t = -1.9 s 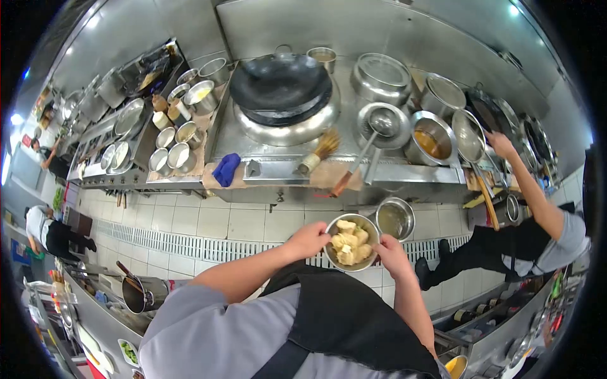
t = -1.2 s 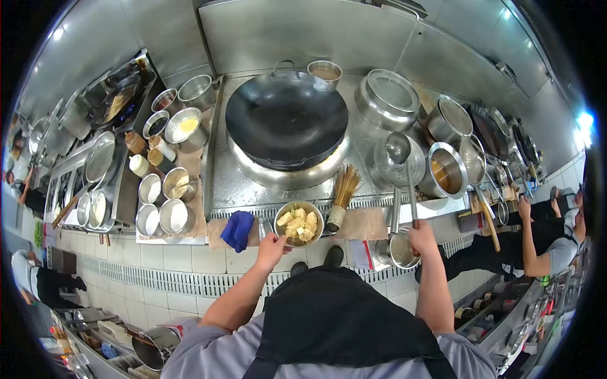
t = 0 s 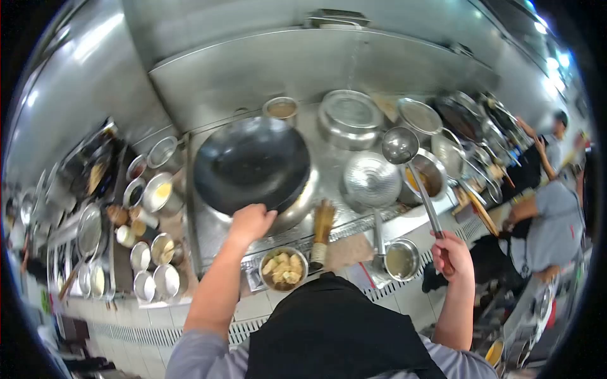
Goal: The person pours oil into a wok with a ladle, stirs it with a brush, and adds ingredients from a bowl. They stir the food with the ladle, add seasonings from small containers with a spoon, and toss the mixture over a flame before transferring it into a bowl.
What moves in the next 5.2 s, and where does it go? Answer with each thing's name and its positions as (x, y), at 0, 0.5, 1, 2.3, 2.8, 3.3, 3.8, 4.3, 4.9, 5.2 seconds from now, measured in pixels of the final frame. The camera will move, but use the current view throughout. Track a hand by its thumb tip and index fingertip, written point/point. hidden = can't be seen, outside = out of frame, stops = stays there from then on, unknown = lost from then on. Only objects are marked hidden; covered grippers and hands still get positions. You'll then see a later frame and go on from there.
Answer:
long steel ladle with wooden grip: (415, 176) (356, 159) (372, 167) (362, 97) (360, 98) (360, 92) (355, 91) (306, 161) (366, 105) (364, 96)
left hand: (273, 211)/(262, 216) (280, 210)/(269, 215) (229, 264)/(229, 268) (235, 318)/(236, 322) (240, 325)/(241, 330) (242, 329)/(243, 334) (238, 328)/(239, 332) (233, 323)/(233, 326) (231, 332)/(232, 336) (251, 343)/(250, 346)
right hand: (439, 241)/(433, 233) (398, 226)/(391, 218) (398, 213)/(394, 212) (368, 97)/(371, 99) (367, 96)/(370, 99) (370, 91)/(373, 93) (373, 92)/(374, 97) (355, 187)/(349, 189) (384, 115)/(386, 119) (376, 102)/(381, 106)

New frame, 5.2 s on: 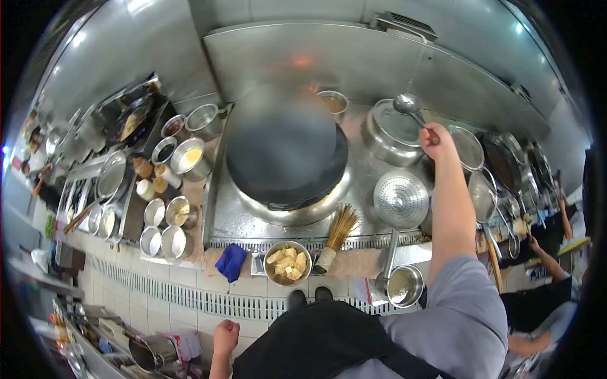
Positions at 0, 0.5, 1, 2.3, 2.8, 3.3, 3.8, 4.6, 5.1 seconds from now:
long steel ladle with wooden grip: (415, 116) (383, 140) (408, 152) (119, 285) (116, 293) (102, 288) (104, 285) (109, 263) (114, 265)
small metal seasoning spoon: (185, 214) (185, 214) (185, 214) (186, 211) (177, 219) (158, 213) (166, 212) (182, 212) (189, 211)
left hand: (234, 322)/(232, 325) (253, 277)/(249, 279) (323, 262)/(318, 262) (103, 330)/(97, 320) (93, 319)/(89, 310) (82, 314)/(79, 304) (85, 308)/(82, 300) (86, 283)/(85, 279) (91, 284)/(90, 276)
right hand: (426, 124)/(430, 129) (416, 177)/(410, 178) (418, 216)/(418, 215) (189, 209)/(197, 200) (180, 226)/(184, 222) (157, 208)/(160, 212) (172, 202)/(170, 208) (182, 204)/(186, 209) (196, 198)/(194, 205)

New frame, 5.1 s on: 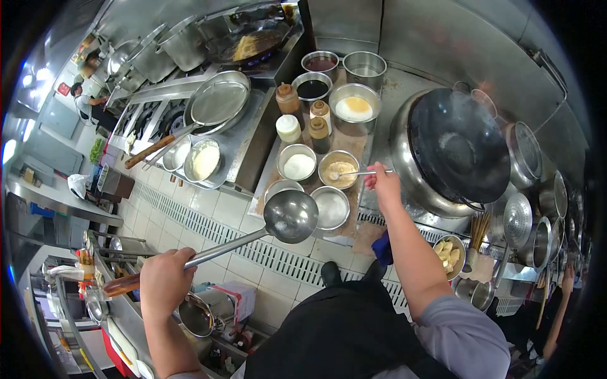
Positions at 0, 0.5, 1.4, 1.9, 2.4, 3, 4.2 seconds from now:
long steel ladle with wooden grip: (247, 240) (257, 238) (231, 274) (240, 277) (223, 282) (296, 188) (502, 183)
small metal seasoning spoon: (358, 173) (354, 175) (346, 195) (305, 194) (309, 191) (310, 200) (305, 202)
left hand: (193, 269)/(191, 256) (203, 266)/(200, 254) (185, 304)/(182, 295) (191, 306)/(188, 296) (183, 316)/(179, 304) (241, 244)/(238, 230) (371, 299)/(367, 291)
right hand: (376, 162)/(368, 169) (382, 162)/(371, 169) (365, 183)/(357, 190) (312, 185)/(309, 190) (324, 177)/(317, 185) (349, 223)/(354, 204) (496, 234)/(495, 233)

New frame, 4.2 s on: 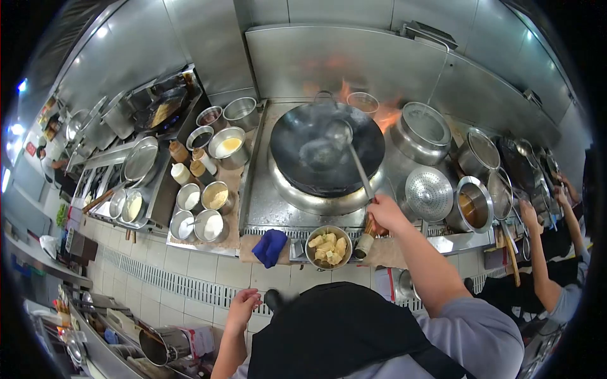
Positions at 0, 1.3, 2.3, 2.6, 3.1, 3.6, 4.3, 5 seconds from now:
long steel ladle with wooden grip: (355, 158) (335, 163) (354, 152) (342, 158) (359, 149) (343, 165) (352, 162) (376, 154)
left hand: (256, 295)/(256, 290) (228, 326)/(227, 324) (239, 331)/(238, 329) (240, 326)/(238, 325) (240, 326)/(240, 325) (241, 293)/(241, 298) (305, 164)/(315, 143) (224, 185)/(334, 152)
right hand: (369, 208)/(369, 208) (353, 218)/(352, 211) (368, 205)/(363, 195) (375, 208)/(368, 195) (372, 198)/(372, 183) (366, 215)/(362, 202) (377, 228)/(376, 206) (391, 213)/(392, 197)

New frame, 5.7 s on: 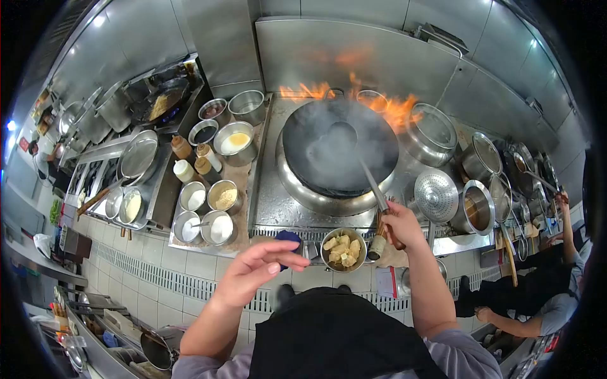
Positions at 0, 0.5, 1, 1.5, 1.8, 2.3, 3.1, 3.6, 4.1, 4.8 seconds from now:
small steel ingredient bowl: (343, 250) (343, 250) (343, 250) (302, 207) (322, 143) (351, 128) (254, 378) outside outside hidden
long steel ladle with wooden grip: (365, 169) (388, 164) (399, 176) (380, 168) (400, 177) (397, 174) (396, 156) (394, 144) (281, 131) (240, 143)
left hand: (274, 271)/(297, 242) (329, 260)/(325, 269) (324, 260)/(322, 264) (275, 220)/(276, 221) (304, 141)/(300, 141) (326, 134)/(325, 128) unknown
right hand: (384, 217)/(379, 205) (416, 240)/(421, 217) (418, 241)/(419, 237) (411, 226)/(410, 223) (426, 248)/(428, 244) (438, 254)/(440, 241) unknown

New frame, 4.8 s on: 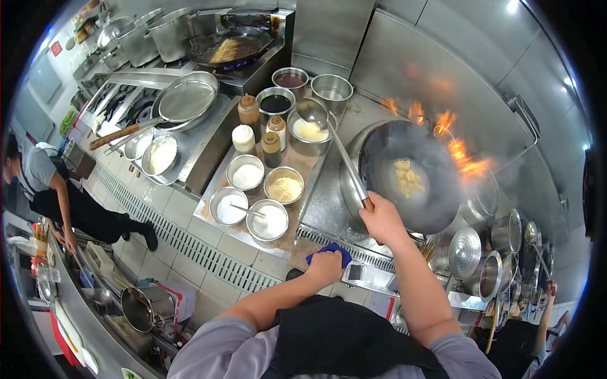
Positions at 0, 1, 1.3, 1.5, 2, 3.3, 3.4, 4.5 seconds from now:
long steel ladle with wooden grip: (338, 142) (340, 137) (340, 141) (340, 139) (348, 142) (455, 204) (446, 207) (458, 248)
blue cloth: (332, 253) (308, 250) (307, 253) (308, 255) (310, 259) (407, 241) (403, 237) (402, 247)
left hand: (343, 269)/(333, 259) (299, 247)/(320, 237) (301, 253)/(319, 249) (302, 256)/(317, 253) (307, 248)/(319, 258) (409, 228)/(412, 235) (410, 224)/(408, 228) (406, 238)/(406, 237)
right hand: (365, 209)/(367, 202) (373, 201)/(374, 198) (367, 204)/(369, 205) (367, 201)/(369, 202) (377, 202)/(372, 200) (454, 264)/(454, 257) (451, 259)/(450, 255) (469, 287)/(471, 269)

